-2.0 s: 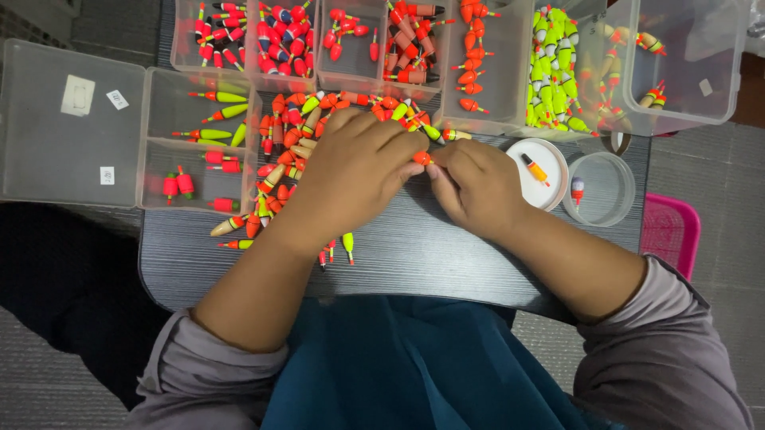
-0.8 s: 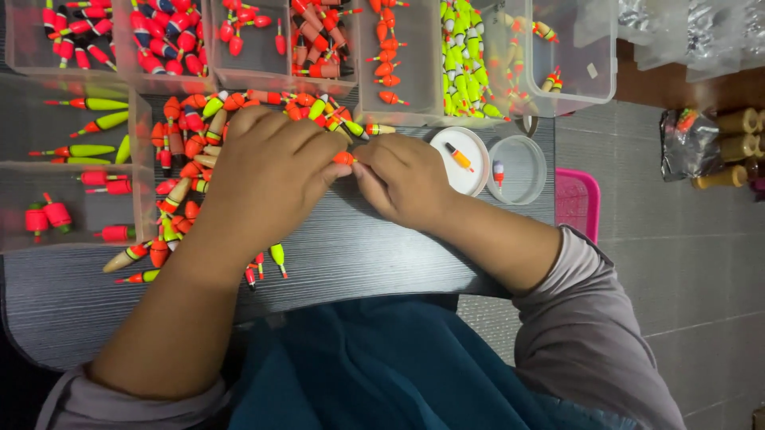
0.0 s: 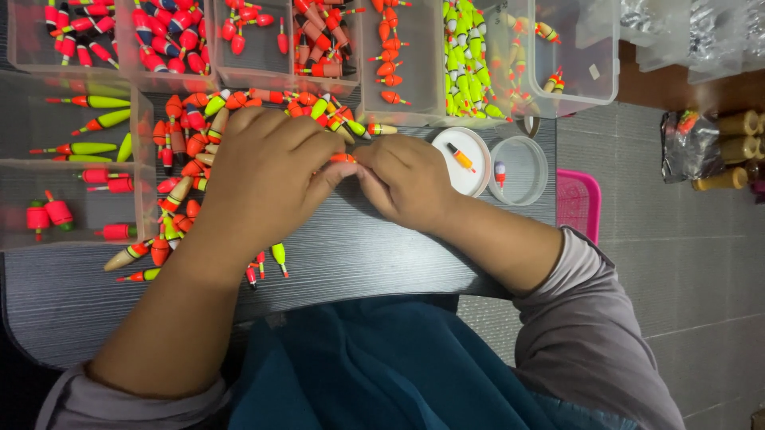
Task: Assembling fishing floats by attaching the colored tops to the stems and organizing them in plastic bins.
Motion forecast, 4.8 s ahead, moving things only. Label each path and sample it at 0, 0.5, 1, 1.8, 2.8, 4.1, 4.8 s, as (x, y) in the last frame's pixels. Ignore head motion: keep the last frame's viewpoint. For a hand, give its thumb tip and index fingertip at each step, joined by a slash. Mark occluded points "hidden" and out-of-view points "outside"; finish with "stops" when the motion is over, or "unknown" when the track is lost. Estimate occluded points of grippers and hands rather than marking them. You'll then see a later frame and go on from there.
orange oval float: (343, 159) (369, 137) hidden hidden hidden hidden hidden
neon yellow and white float: hidden hidden (320, 188) hidden (338, 177) (352, 157) (351, 157)
left hand: (355, 166)/(339, 146) (349, 164)/(339, 124) (327, 152)/(323, 137) (329, 177)/(335, 148) (327, 162)/(324, 155) (324, 159)/(327, 155) (324, 159)/(330, 151)
right hand: (359, 167)/(357, 158) (380, 149)/(381, 139) (336, 221)/(352, 211) (330, 208)/(331, 186) (339, 185)/(343, 166) (351, 162)/(355, 148) (357, 157)/(356, 151)

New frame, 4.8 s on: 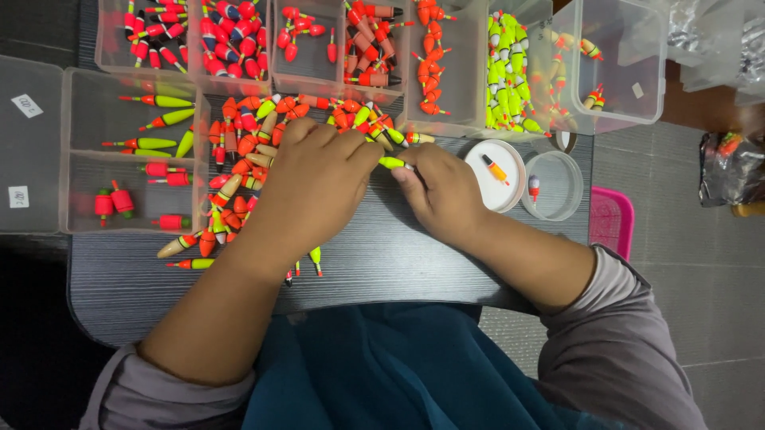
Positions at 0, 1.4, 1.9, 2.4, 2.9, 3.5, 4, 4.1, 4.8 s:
neon yellow and white float: (393, 164) (389, 166) (390, 166) (390, 166) (389, 167) (391, 170) (497, 96) (498, 91) hidden
left hand: (369, 163)/(374, 157) (367, 163)/(370, 157) (369, 163)/(370, 157) (367, 163)/(368, 159) (368, 164)/(370, 160) (369, 162)/(369, 161) (358, 146)/(365, 131) (353, 151)/(362, 124) (365, 161)/(364, 145)
right hand: (398, 163)/(396, 158) (395, 167)/(391, 159) (387, 175)/(392, 157) (390, 175)/(398, 154) (393, 168)/(397, 160) (386, 179)/(395, 160) (487, 107)/(510, 91) (498, 100)/(541, 60) (383, 172)/(384, 146)

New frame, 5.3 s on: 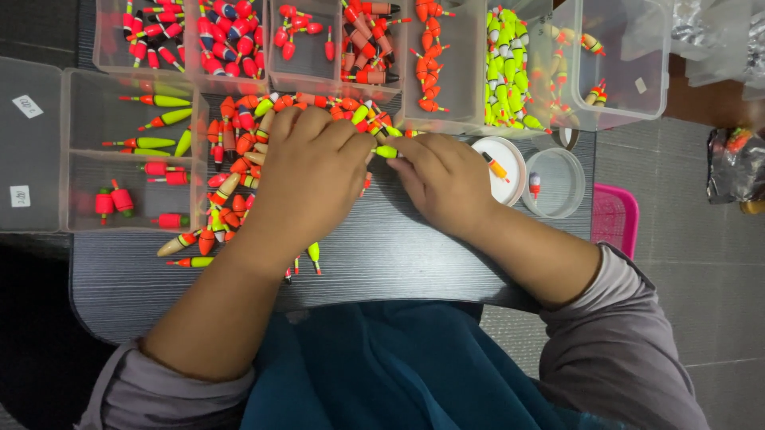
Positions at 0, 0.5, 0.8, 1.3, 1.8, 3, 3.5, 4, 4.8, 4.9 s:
neon yellow and white float: (386, 152) (394, 154) (394, 154) (391, 155) (389, 155) (393, 156) (392, 158) (442, 119) hidden hidden
left hand: (362, 160)/(367, 143) (367, 162)/(374, 147) (362, 161)/(374, 141) (364, 158)/(372, 141) (362, 157)/(372, 138) (363, 157)/(371, 136) (365, 157)/(375, 137) (376, 152)/(376, 106) (364, 151)/(372, 124) (372, 152)/(374, 129)
right hand: (394, 160)/(393, 136) (399, 161)/(403, 142) (390, 165)/(401, 139) (387, 167)/(401, 136) (385, 168)/(401, 138) (389, 164)/(402, 143) (389, 166)/(396, 145) (434, 126)/(457, 123) (384, 193)/(375, 175) (383, 191)/(379, 173)

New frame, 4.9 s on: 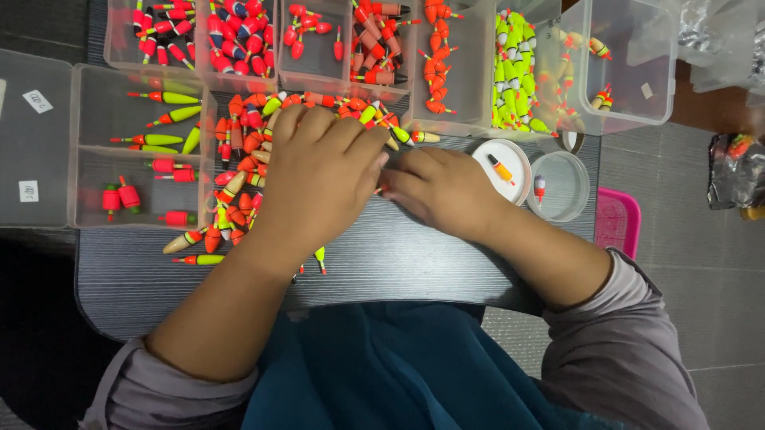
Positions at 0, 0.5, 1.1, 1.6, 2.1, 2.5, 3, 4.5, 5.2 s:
orange and salmon float: (382, 189) (396, 174) (402, 168) stops
left hand: (381, 153)/(384, 131) (384, 169)/(384, 158) (384, 166)/(383, 158) (382, 165)/(383, 153) stops
right hand: (390, 192)/(386, 174) (398, 175)/(404, 163) (405, 171)/(414, 160) (402, 171)/(412, 154) (400, 173)/(410, 153) (398, 178)/(407, 150) (396, 178)/(406, 149) (400, 174)/(411, 155) (401, 172)/(411, 158)

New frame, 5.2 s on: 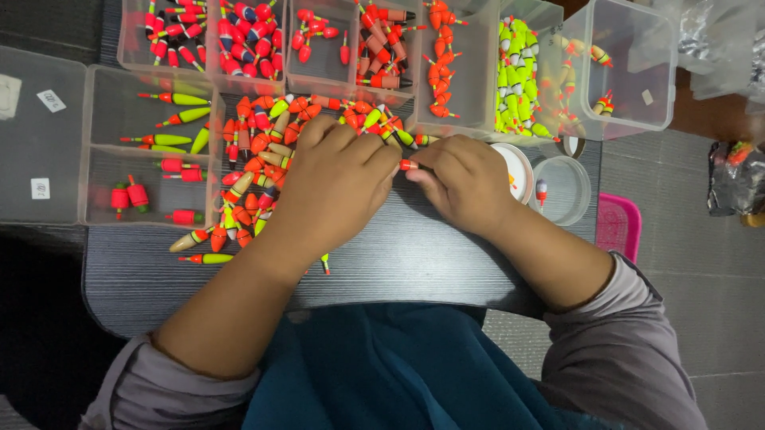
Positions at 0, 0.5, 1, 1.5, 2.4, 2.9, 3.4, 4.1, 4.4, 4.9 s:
neon yellow and white float: hidden hidden hidden hidden hidden hidden (376, 230) (400, 163) (402, 160) (410, 167)
left hand: (390, 164)/(391, 150) (388, 164)/(386, 155) (353, 122)/(366, 61) (356, 132)/(371, 110) (372, 124)/(371, 115) (384, 133)/(382, 123) (385, 133)/(385, 125) (387, 160)/(376, 152) (378, 166)/(378, 154) (387, 167)/(389, 161)
right hand: (406, 171)/(416, 157) (410, 169)/(414, 155) (402, 170)/(400, 139) (368, 213)/(362, 185) (385, 110)/(388, 112) (387, 174)/(387, 163) (379, 254)/(362, 231) (400, 172)/(401, 160) (400, 166)/(403, 152) (404, 177)/(412, 147)

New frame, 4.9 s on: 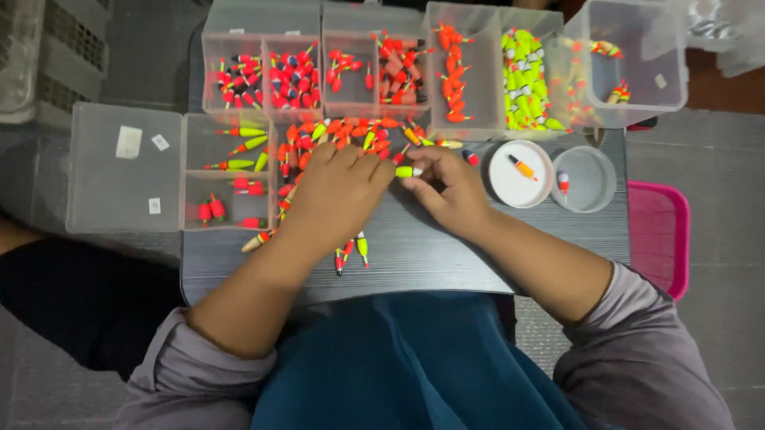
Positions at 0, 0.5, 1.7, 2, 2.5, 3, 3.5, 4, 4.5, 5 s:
cream wooden float with yellow band: (418, 162) (418, 162) (418, 162) (418, 162) (418, 162) (418, 162) (418, 162) (421, 165) (407, 180) (413, 179)
left hand: (382, 172)/(384, 167) (368, 166)/(380, 162) (366, 162)/(383, 163) (369, 163)/(387, 164) (384, 170)/(387, 165) (382, 169)/(387, 166) (370, 171)/(378, 146) (373, 162)/(378, 150) (392, 181)/(388, 172) (389, 177)/(388, 173)
right hand: (407, 182)/(411, 156) (403, 180)/(411, 160) (405, 178)/(408, 165) (410, 173)/(406, 174) (414, 168)/(408, 174) (413, 169)/(409, 180) (531, 108)/(544, 108) (430, 179)/(433, 161) (412, 181)/(409, 168) (413, 179)/(417, 168)

